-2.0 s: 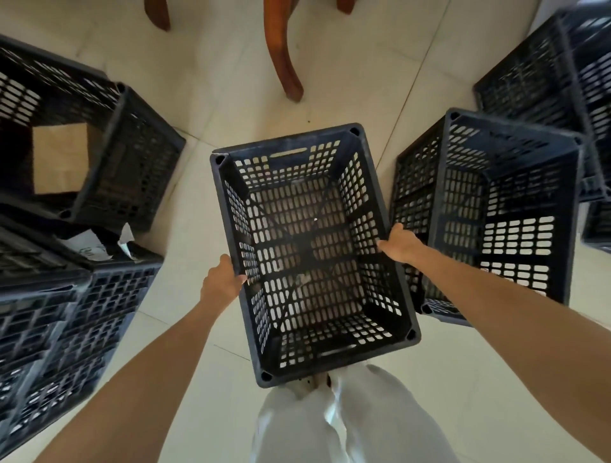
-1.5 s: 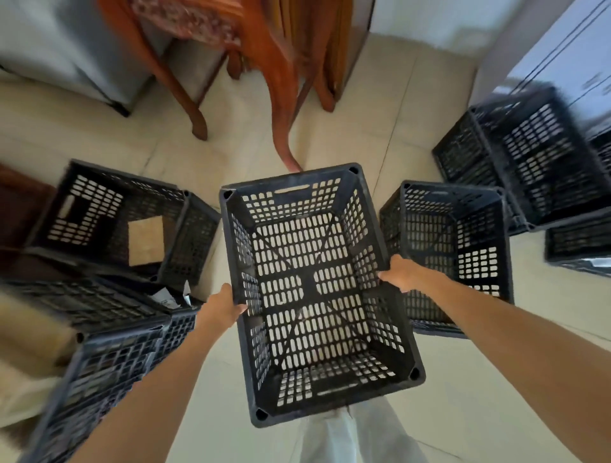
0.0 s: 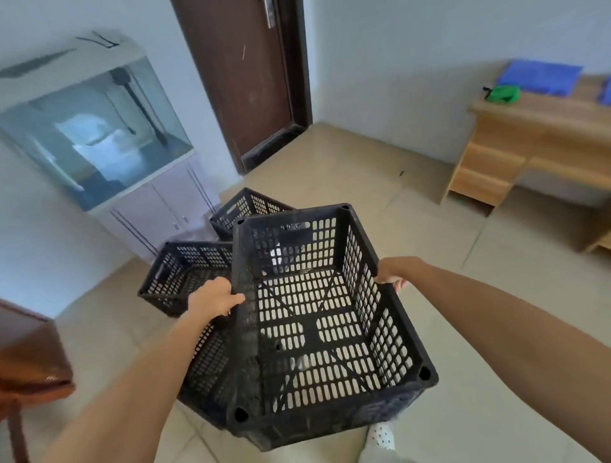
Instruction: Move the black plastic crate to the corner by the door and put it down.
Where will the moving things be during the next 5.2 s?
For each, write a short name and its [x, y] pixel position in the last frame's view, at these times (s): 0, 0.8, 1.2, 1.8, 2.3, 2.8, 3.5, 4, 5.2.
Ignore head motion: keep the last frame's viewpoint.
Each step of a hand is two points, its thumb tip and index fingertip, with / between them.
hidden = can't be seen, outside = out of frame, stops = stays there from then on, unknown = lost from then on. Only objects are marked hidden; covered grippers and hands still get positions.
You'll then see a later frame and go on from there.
black plastic crate: [325, 325] [378, 188] [378, 138] [386, 98] [380, 74] [372, 74] [368, 102] [368, 125] [364, 140]
left hand: [243, 296]/[229, 307] [324, 151]/[314, 153] [333, 110]/[326, 111] [348, 74]/[344, 77] [352, 49]/[350, 52] [346, 57]/[345, 58] [348, 90]/[344, 94] [351, 118]/[348, 123] [351, 101]/[350, 103]
right hand: [378, 276]/[386, 270] [420, 142]/[433, 150] [412, 100]/[424, 113] [413, 65]/[420, 75] [406, 49]/[412, 58] [396, 54]/[399, 58] [384, 79]/[385, 81] [379, 104]/[380, 105] [370, 92]/[369, 94]

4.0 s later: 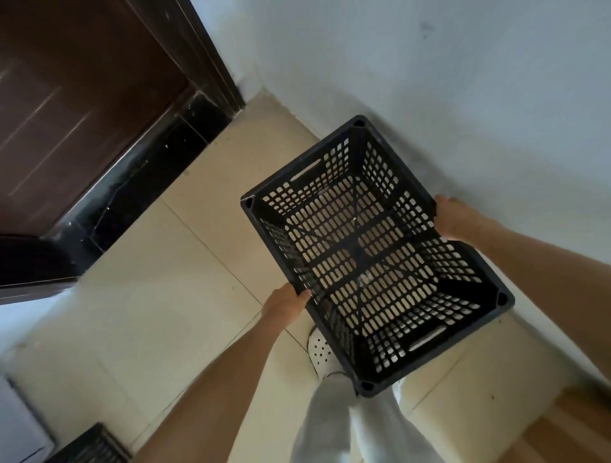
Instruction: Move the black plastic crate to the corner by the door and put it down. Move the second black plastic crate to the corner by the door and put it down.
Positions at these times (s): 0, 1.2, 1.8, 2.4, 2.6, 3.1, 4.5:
black plastic crate: [372, 256] [349, 256] stops
left hand: [309, 289]/[298, 297] [305, 280]/[302, 271] outside unknown
right hand: [430, 217]/[433, 205] [402, 216]/[397, 199] [289, 423]/[268, 365] unknown

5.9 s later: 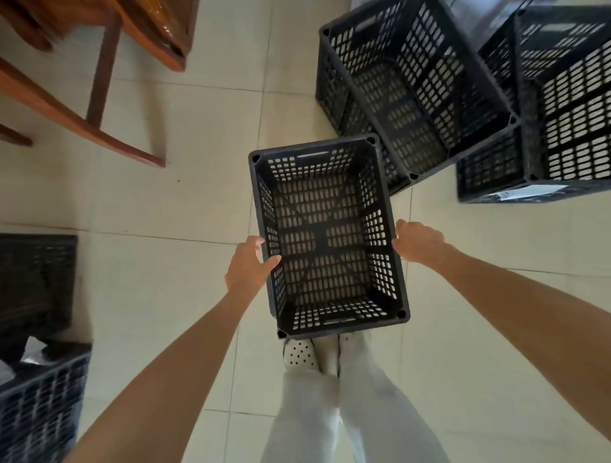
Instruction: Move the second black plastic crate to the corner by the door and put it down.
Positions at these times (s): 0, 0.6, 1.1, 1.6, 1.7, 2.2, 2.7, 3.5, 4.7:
black plastic crate: [327, 237] [328, 238] [325, 246] [393, 264] [433, 273] outside outside outside outside
left hand: [278, 255]/[262, 241] [281, 243]/[265, 248] [242, 231]/[223, 241] [217, 182]/[187, 196] [245, 154]/[212, 178] outside unknown
right hand: [398, 234]/[401, 229] [385, 240]/[395, 235] [407, 230]/[408, 238] outside outside outside outside outside outside

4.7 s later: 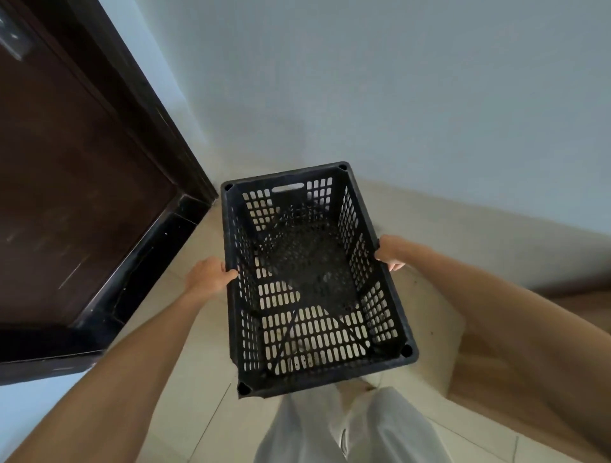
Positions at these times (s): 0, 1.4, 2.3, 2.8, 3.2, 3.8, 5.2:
black plastic crate: [313, 279] [323, 225] [326, 226] [324, 226] [319, 226] [315, 230] [320, 226]
left hand: [235, 270]/[226, 279] [293, 264]/[286, 269] [294, 262]/[287, 267] [307, 257]/[298, 255] [341, 295]/[330, 287] [344, 301]/[329, 297] [396, 252]/[393, 233]
right hand: [379, 254]/[378, 256] [355, 187]/[352, 184] [356, 195]/[351, 184] [356, 217]/[350, 194] [348, 306]/[352, 300] [352, 305]/[354, 302] [396, 224]/[403, 215]

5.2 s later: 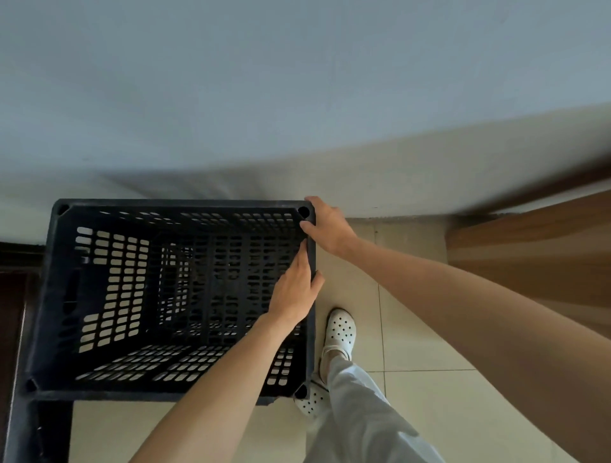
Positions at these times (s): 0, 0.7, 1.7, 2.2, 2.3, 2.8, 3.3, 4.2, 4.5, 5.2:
black plastic crate: [181, 298] [182, 295] [176, 301] [170, 305] [168, 309] [168, 309] [153, 304] [150, 298] [160, 290] [94, 342]
left hand: [321, 268]/[305, 236] [319, 264]/[306, 232] [314, 275]/[303, 241] [319, 275]/[292, 242] [290, 277]/[268, 244] [68, 315]/[23, 281] [52, 309]/[45, 291] [54, 316]/[42, 301] [73, 319]/[55, 303] outside
right hand: [304, 220]/[309, 196] [306, 205]/[301, 202] [305, 213]/[304, 218] [291, 221]/[283, 200] [286, 220]/[278, 193] [92, 256]/[59, 227] [29, 262]/[28, 247] [39, 262]/[23, 255] [42, 266]/[31, 260] outside

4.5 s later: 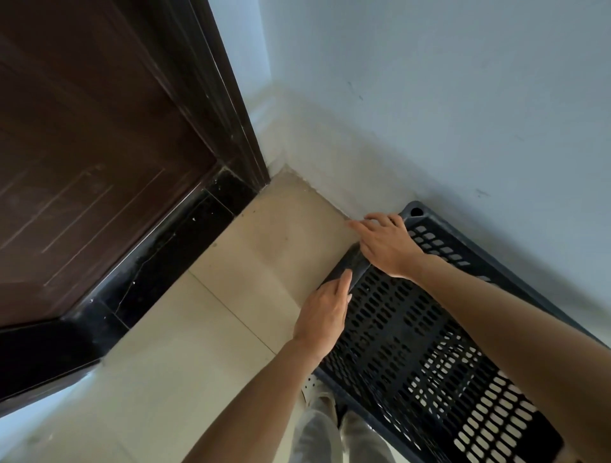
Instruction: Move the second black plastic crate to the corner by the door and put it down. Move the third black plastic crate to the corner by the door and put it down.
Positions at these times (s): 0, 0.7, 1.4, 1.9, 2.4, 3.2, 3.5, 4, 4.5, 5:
black plastic crate: [449, 348] [475, 412] [475, 412] hidden hidden hidden hidden hidden hidden hidden
left hand: [350, 302]/[347, 277] [278, 377]/[265, 339] unknown
right hand: [361, 239]/[346, 220] [319, 329]/[309, 306] unknown

